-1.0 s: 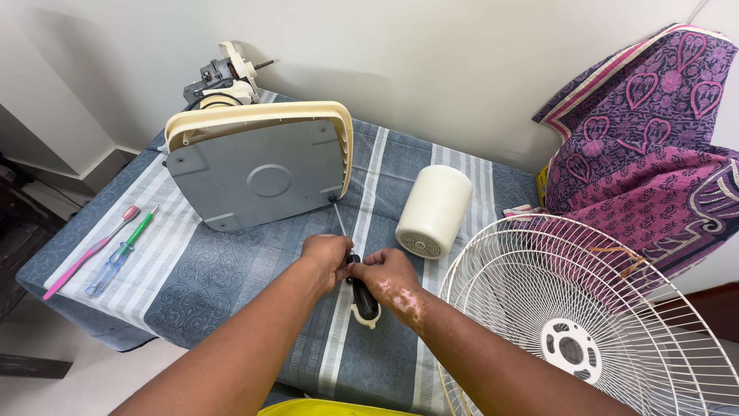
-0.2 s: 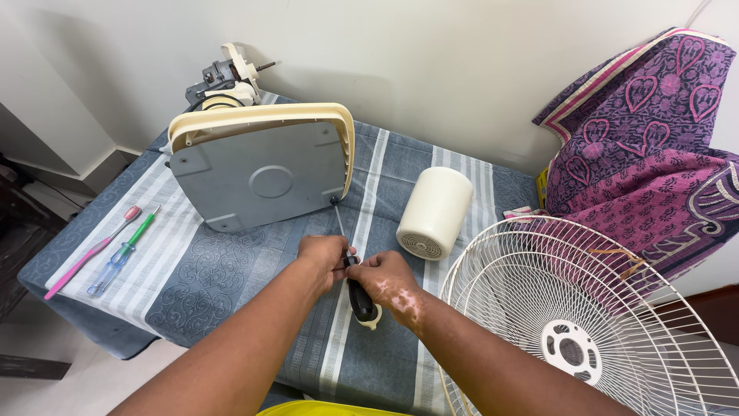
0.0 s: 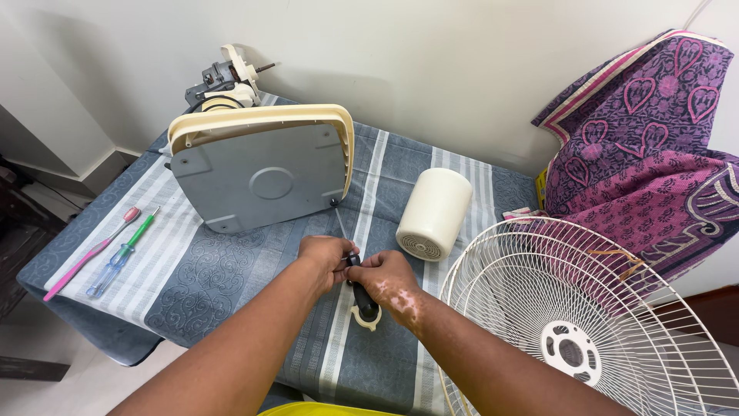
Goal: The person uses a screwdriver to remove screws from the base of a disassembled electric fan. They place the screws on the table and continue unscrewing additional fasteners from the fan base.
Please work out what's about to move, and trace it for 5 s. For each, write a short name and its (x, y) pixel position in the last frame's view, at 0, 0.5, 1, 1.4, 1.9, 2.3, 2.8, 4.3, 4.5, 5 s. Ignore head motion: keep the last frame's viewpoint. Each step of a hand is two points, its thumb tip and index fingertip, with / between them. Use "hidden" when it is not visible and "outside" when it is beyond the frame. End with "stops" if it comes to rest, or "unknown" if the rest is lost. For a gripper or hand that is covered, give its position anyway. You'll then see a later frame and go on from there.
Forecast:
black-handled screwdriver: (353, 263) (355, 265) (338, 271) (316, 289) (248, 312) (188, 312) (171, 280) (157, 251) stops
left hand: (349, 243)/(352, 247) (350, 248)/(353, 250) (336, 249)/(337, 252) (315, 263)/(319, 267) (258, 280)/(266, 289) (201, 276)/(214, 288) (194, 255)/(201, 269) (234, 218)/(234, 227) (270, 217)/(271, 230) (327, 215)/(330, 216)
right hand: (347, 274)/(360, 273) (344, 280)/(362, 272) (330, 285)/(345, 283) (310, 291)/(316, 296) (240, 306)/(257, 312) (182, 307)/(201, 315) (185, 282)/(189, 288) (240, 234)/(247, 245) (271, 231)/(278, 241) (328, 219)/(328, 228)

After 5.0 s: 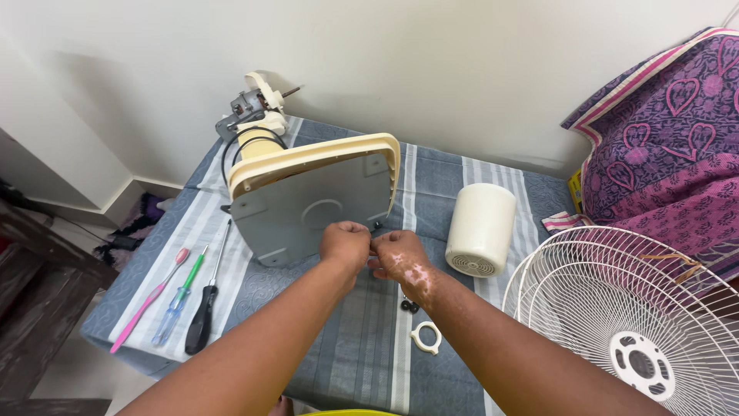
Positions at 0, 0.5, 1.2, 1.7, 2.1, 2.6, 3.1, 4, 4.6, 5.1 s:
black rubber foot with screw: (378, 224) (378, 224) (378, 228) (378, 226) (379, 227) (379, 227) (381, 230) (409, 259) (433, 292) (423, 312)
left hand: (365, 235)/(367, 235) (370, 240)/(370, 237) (368, 239)/(370, 238) (369, 239)/(370, 236) (373, 237)/(372, 235) (371, 238)/(371, 236) (369, 239)/(372, 237) (372, 268)/(375, 270) (390, 290)/(392, 293) (398, 298)/(400, 303)
right hand: (369, 241)/(367, 249) (383, 238)/(381, 238) (379, 240)/(381, 231) (379, 236)/(381, 231) (376, 238)/(378, 235) (376, 238)/(379, 233) (377, 242)/(379, 239) (409, 262)/(413, 261) (433, 294)/(437, 290) (427, 315)/(428, 308)

